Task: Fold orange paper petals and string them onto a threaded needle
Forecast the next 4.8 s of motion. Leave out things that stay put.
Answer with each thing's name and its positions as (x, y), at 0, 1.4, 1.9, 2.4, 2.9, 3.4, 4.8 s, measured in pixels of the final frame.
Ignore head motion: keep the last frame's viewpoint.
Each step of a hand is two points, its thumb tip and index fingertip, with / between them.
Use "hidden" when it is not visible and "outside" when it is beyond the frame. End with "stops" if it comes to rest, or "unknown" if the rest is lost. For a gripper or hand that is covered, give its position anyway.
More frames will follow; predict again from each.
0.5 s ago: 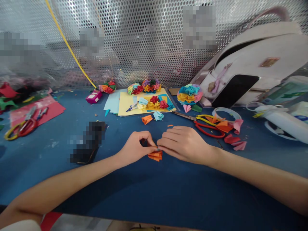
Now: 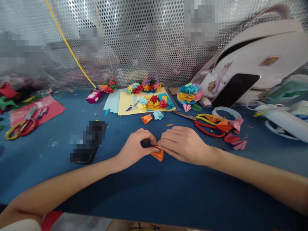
orange folded paper petal: (158, 154) (159, 152) (160, 153) (158, 154) (160, 153) (159, 155) (157, 147)
left hand: (158, 149)/(155, 147) (154, 146)/(156, 148) (155, 147)/(157, 149) (154, 148)/(156, 150) (155, 147)/(156, 148) (155, 149)/(157, 150) (149, 143)/(155, 144)
right hand: (160, 146)/(162, 147) (162, 143)/(163, 145) (161, 144)/(164, 147) (161, 144)/(162, 148) (162, 144)/(164, 147) (163, 145)/(163, 150) (161, 140)/(158, 141)

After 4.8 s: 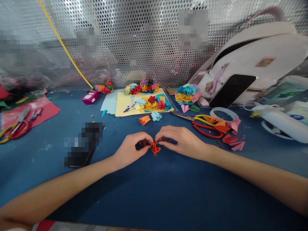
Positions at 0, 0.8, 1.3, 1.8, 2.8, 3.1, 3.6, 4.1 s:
orange folded paper petal: (155, 149) (153, 152) (150, 141) hidden hidden hidden hidden (138, 127)
orange folded paper petal: (222, 127) (222, 127) (226, 128) (230, 128) (162, 167) (163, 169) (161, 167) (163, 170)
orange folded paper petal: hidden hidden hidden hidden (154, 137) (158, 138) (157, 138) (160, 143)
left hand: (147, 145)/(153, 146) (148, 147)/(155, 148) (143, 140)/(152, 135) (138, 134)/(139, 133) (151, 146)/(151, 141) (148, 149)/(149, 149) (150, 149)/(154, 149) (153, 153)/(156, 147)

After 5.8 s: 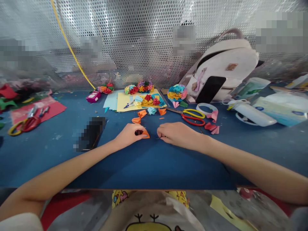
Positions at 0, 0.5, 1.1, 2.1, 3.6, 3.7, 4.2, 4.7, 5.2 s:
orange folded paper petal: (145, 134) (150, 130) (150, 129) (151, 130) stops
threaded needle: (162, 133) (160, 129) (154, 121) (154, 127) (155, 125) (155, 125) (155, 124) hidden hidden
left hand: (147, 135)/(147, 137) (150, 131)/(151, 127) (149, 128)/(151, 128) (150, 128)/(151, 130) (149, 128)/(151, 132) (149, 128)/(150, 132) (151, 129)/(148, 132) (153, 131)/(148, 130) (153, 134)/(150, 133)
right hand: (164, 136)/(162, 139) (154, 124)/(156, 123) (156, 118)/(159, 120) (156, 125)/(155, 129) (155, 125)/(155, 127) (155, 124)/(155, 126) (155, 125)/(153, 127) (152, 128)/(151, 130) (154, 127)/(154, 130)

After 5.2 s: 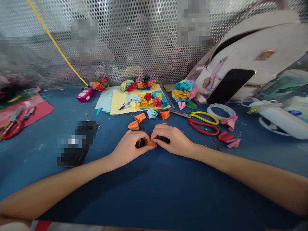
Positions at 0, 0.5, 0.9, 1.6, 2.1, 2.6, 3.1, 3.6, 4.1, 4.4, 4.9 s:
left hand: (152, 146)/(148, 145) (150, 145)/(146, 148) (151, 147)/(147, 147) (149, 145)/(148, 148) (151, 147)/(147, 148) (151, 149)/(149, 145) (150, 159)/(152, 149) (149, 158)/(154, 149) (147, 158)/(153, 149) (146, 162)/(152, 152) (152, 184)/(158, 177)
right hand: (154, 139)/(153, 142) (153, 142)/(153, 145) (153, 142)/(153, 145) (152, 138)/(158, 144) (153, 142)/(153, 145) (155, 141)/(157, 143) (154, 141)/(156, 143) (156, 137)/(153, 138) (159, 150)/(148, 143) (160, 157)/(147, 144) (161, 158)/(147, 148)

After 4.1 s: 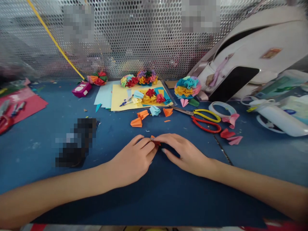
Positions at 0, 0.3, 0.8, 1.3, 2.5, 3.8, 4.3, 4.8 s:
left hand: (152, 156)/(158, 147) (151, 160)/(156, 150) (160, 182)/(164, 175) (150, 153)/(153, 151) (150, 159)/(152, 154) (151, 161)/(156, 151) (152, 160)/(154, 152) (151, 157)/(155, 150)
right hand: (164, 148)/(154, 141) (166, 155)/(152, 142) (167, 155)/(152, 146) (168, 155)/(153, 148) (166, 157)/(151, 142) (172, 162)/(153, 150) (170, 159)/(153, 149) (174, 135)/(169, 136)

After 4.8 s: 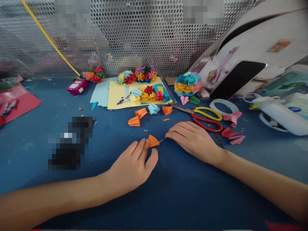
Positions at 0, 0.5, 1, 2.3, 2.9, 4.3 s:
orange folded paper petal: (154, 141) (154, 141) (158, 147) (157, 156) (159, 161) (159, 168)
threaded needle: (162, 140) (164, 137) (162, 137) (163, 148) (165, 154) (164, 155)
left hand: (148, 158)/(153, 150) (151, 146)/(151, 132) (152, 148)/(157, 141) (153, 148)/(160, 151) (160, 156)/(160, 160) (159, 156)/(157, 164)
right hand: (173, 135)/(167, 136) (173, 131)/(171, 132) (173, 134)/(168, 136) (171, 145)/(166, 148) (173, 152)/(168, 153) (173, 153)/(167, 154)

